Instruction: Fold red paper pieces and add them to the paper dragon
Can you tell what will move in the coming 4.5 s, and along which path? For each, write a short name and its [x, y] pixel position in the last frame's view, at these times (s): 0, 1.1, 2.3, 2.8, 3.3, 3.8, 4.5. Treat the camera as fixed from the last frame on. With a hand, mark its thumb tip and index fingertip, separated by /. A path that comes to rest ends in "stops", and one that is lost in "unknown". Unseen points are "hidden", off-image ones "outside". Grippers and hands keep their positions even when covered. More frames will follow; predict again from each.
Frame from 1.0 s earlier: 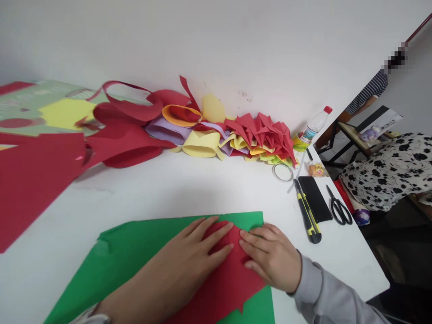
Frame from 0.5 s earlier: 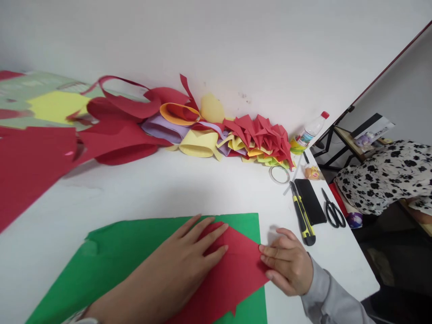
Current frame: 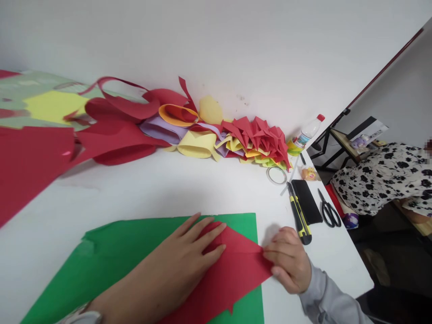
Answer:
red paper sheet with angled corners: [221, 273] [215, 252] [219, 247] [213, 253] [212, 251] [200, 252] [201, 253]
left hand: [208, 266]/[223, 253] [198, 238]/[228, 233] [195, 234]/[229, 223] [202, 235]/[228, 225] [216, 262]/[228, 244] [193, 215]/[196, 204] [206, 209]/[200, 207]
right hand: [273, 269]/[261, 259] [269, 240]/[263, 244] [228, 225]/[220, 219] [228, 227]/[221, 223] [226, 226]/[221, 223] [223, 226]/[218, 220] [222, 229]/[216, 222]

